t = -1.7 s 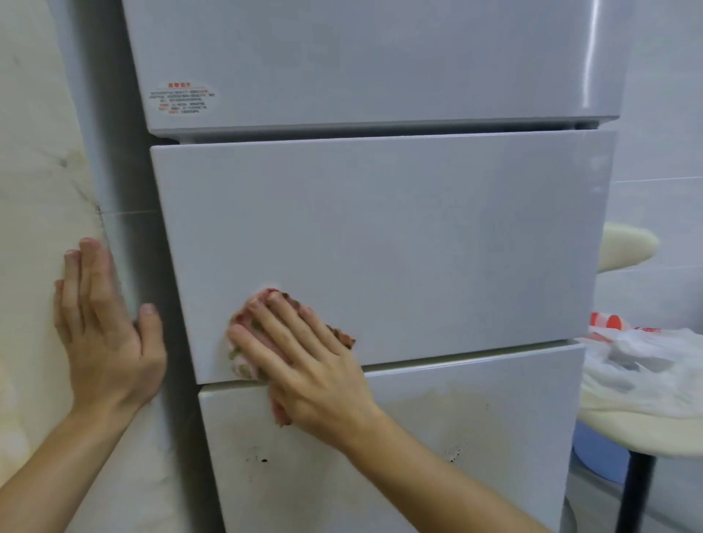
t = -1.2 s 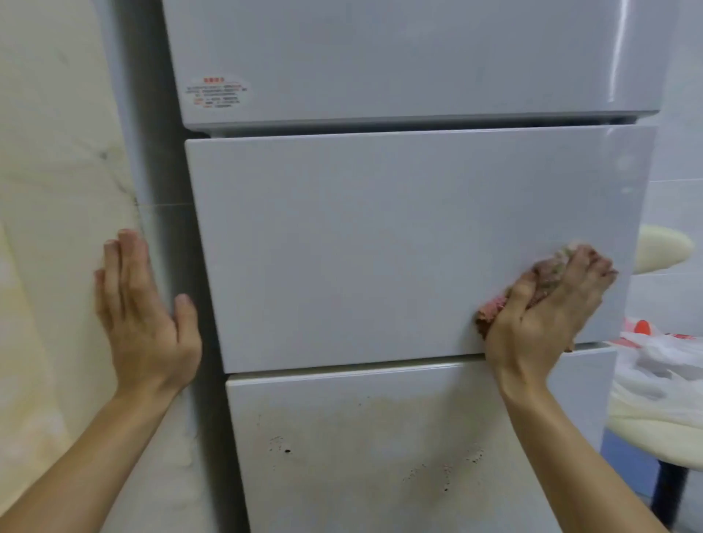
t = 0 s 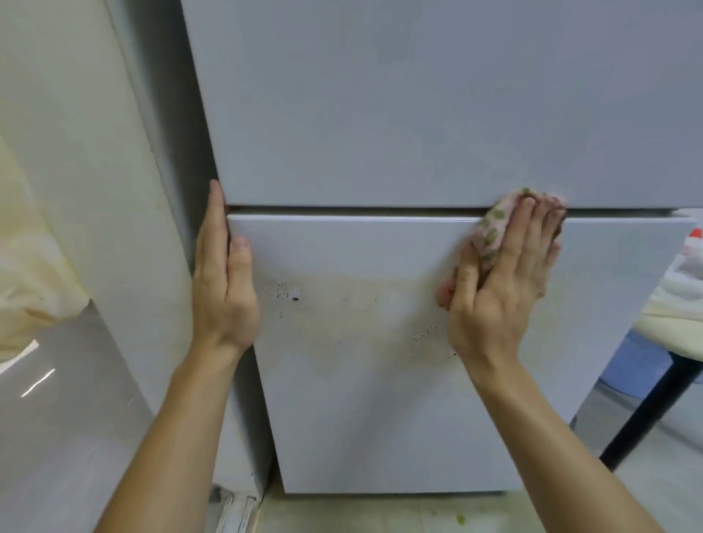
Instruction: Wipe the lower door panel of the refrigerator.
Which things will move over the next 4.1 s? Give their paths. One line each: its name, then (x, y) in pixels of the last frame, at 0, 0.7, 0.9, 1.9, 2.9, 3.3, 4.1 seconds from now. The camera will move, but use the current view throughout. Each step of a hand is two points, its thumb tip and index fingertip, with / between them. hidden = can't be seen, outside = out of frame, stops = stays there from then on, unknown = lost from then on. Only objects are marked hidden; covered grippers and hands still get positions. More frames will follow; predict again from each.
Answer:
pink floral cleaning cloth: (505, 244) (341, 245) (475, 255) (277, 265) (291, 263) (272, 393) (291, 391)
left hand: (236, 236)/(212, 186) (224, 239)/(129, 192) (228, 240)/(136, 194) (210, 253)/(143, 202) (196, 266)/(152, 213) (179, 265)/(154, 216) (207, 281)/(174, 239)
right hand: (482, 243)/(538, 205) (345, 266)/(323, 219) (456, 266)/(482, 222) (294, 284)/(262, 239) (298, 279)/(269, 255) (266, 407)/(247, 391) (289, 399)/(264, 385)

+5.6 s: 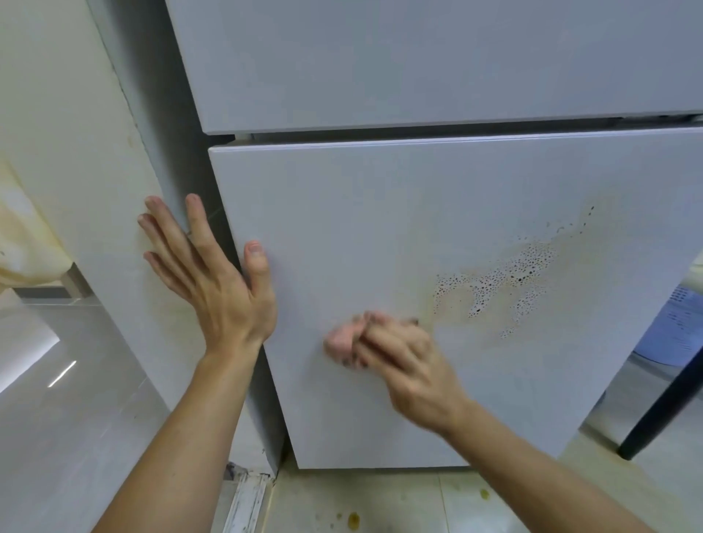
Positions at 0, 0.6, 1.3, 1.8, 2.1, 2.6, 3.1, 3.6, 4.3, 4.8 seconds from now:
pink floral cleaning cloth: (365, 339) (413, 189) (470, 156) (458, 293) (505, 215) (529, 247) (512, 361) (632, 180) (696, 165) (622, 283)
left hand: (244, 237)/(185, 200) (245, 239)/(194, 204) (247, 240)/(200, 201) (316, 256)/(293, 205) (337, 256)/(319, 197) (360, 266)/(363, 204) (366, 266)/(374, 198) (399, 270)/(399, 203) stops
right hand: (388, 344)/(358, 328) (446, 207)/(421, 180) (514, 163)/(488, 142) (479, 290)/(461, 286) (525, 230)/(513, 211) (555, 257)/(538, 245) (525, 365)/(503, 361) (661, 208)/(646, 171) outside (629, 294)/(613, 266)

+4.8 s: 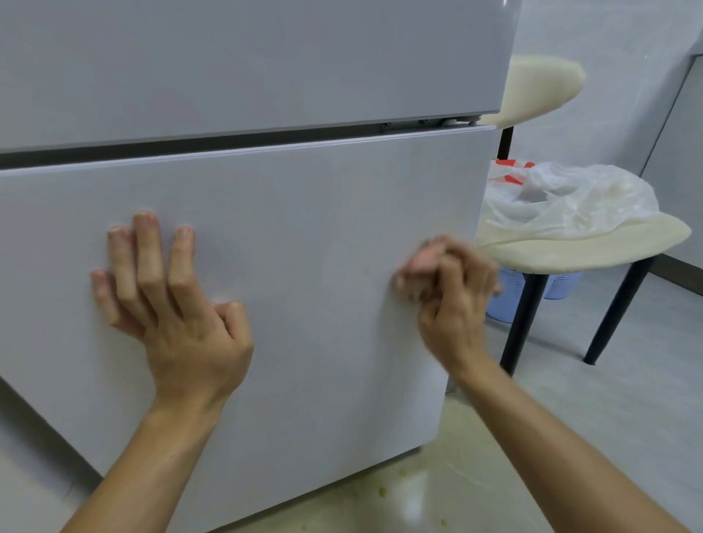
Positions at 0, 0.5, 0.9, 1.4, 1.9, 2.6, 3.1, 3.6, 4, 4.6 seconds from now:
pink floral cleaning cloth: (431, 271) (423, 344) (453, 173) (336, 348) (289, 400) (442, 326) (452, 208) (337, 354) (304, 320) (358, 202)
left hand: (204, 301)/(170, 228) (205, 300)/(175, 228) (206, 302)/(173, 230) (205, 302)/(172, 229) (203, 301)/(166, 228) (204, 303)/(184, 231) (205, 303)/(182, 230) (206, 301)/(183, 231) (206, 302)/(182, 232) (145, 311)/(103, 246)
right hand: (437, 281)/(422, 258) (418, 358)/(410, 321) (438, 222)/(456, 160) (369, 343)/(333, 331) (306, 389)/(289, 390) (435, 331)/(435, 297) (442, 220)/(464, 188) (342, 347)/(333, 356) (316, 334)/(302, 317) (358, 228)/(356, 209)

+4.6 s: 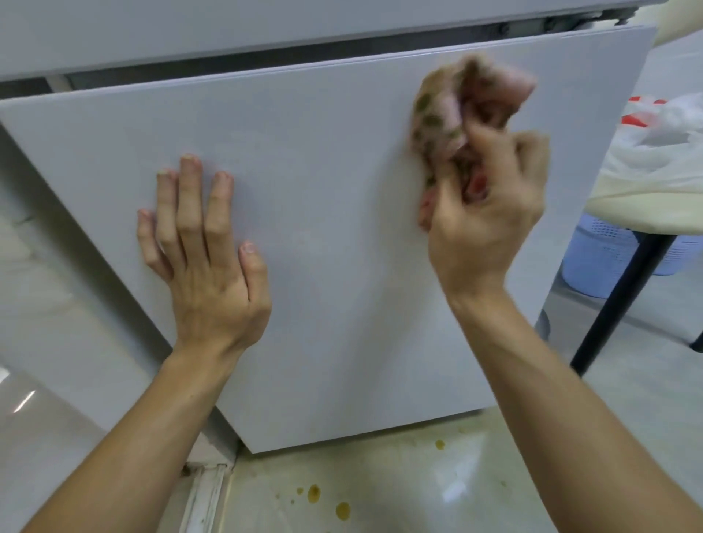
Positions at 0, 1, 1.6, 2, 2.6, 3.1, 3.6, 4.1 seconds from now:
pink floral cleaning cloth: (464, 126) (283, 345) (222, 262) (254, 125) (146, 249) (173, 363) (216, 267) (296, 335)
left hand: (241, 239)/(207, 169) (203, 265)/(159, 188) (190, 280)/(123, 198) (141, 279)/(71, 202) (73, 277)/(7, 199) (31, 288)/outside (167, 254)/(214, 281) (262, 312)/(262, 334)
right hand: (459, 158)/(459, 135) (300, 335)/(292, 344) (254, 266)/(240, 267) (268, 152)/(263, 128) (184, 245)/(170, 248) (198, 349)/(190, 364) (177, 290)/(214, 234) (312, 259)/(348, 229)

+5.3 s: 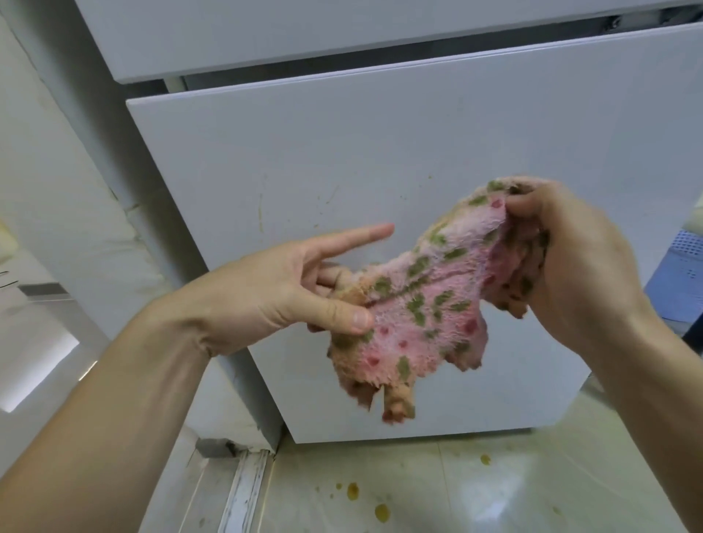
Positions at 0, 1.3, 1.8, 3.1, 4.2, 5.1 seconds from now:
pink floral cleaning cloth: (431, 302) (404, 344) (392, 325) (363, 259) (282, 288) (200, 185)
left hand: (369, 334)/(397, 244) (340, 312)/(387, 323) (392, 253)/(414, 281) (243, 225)/(235, 211) (145, 235)/(96, 185) (130, 242)/(88, 193)
right hand: (506, 210)/(495, 236) (458, 239)/(439, 228) (431, 236)/(447, 277) (336, 271)/(323, 249) (273, 302)/(237, 269) (145, 271)/(92, 226)

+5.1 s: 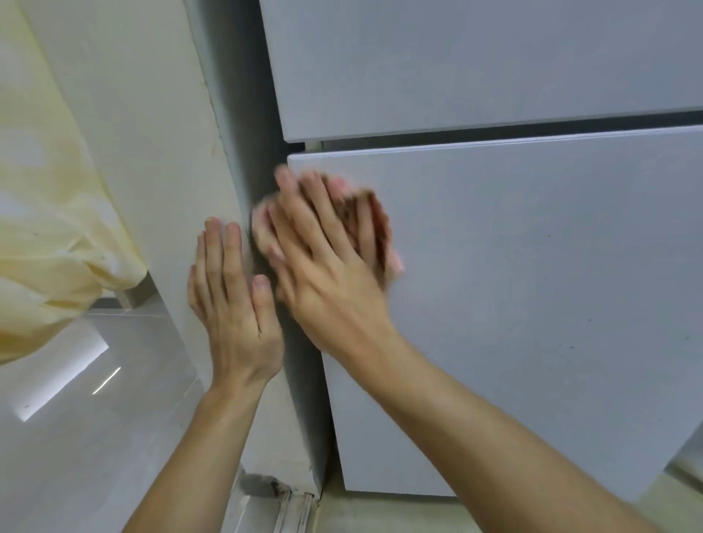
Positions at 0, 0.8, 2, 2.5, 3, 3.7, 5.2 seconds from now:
pink floral cleaning cloth: (327, 229) (421, 315) (568, 204) (528, 409) (599, 299) outside outside
left hand: (253, 276)/(225, 229) (316, 308)/(293, 260) (415, 311)/(418, 247) (458, 310)/(452, 254) (481, 307)/(477, 250) (487, 312)/(516, 248) (571, 323)/(581, 264)
right hand: (268, 304)/(236, 261) (420, 330)/(393, 286) (527, 217)/(545, 158) (510, 421)/(502, 385) (553, 305)/(577, 256) (693, 215)/outside (685, 409)/(696, 381)

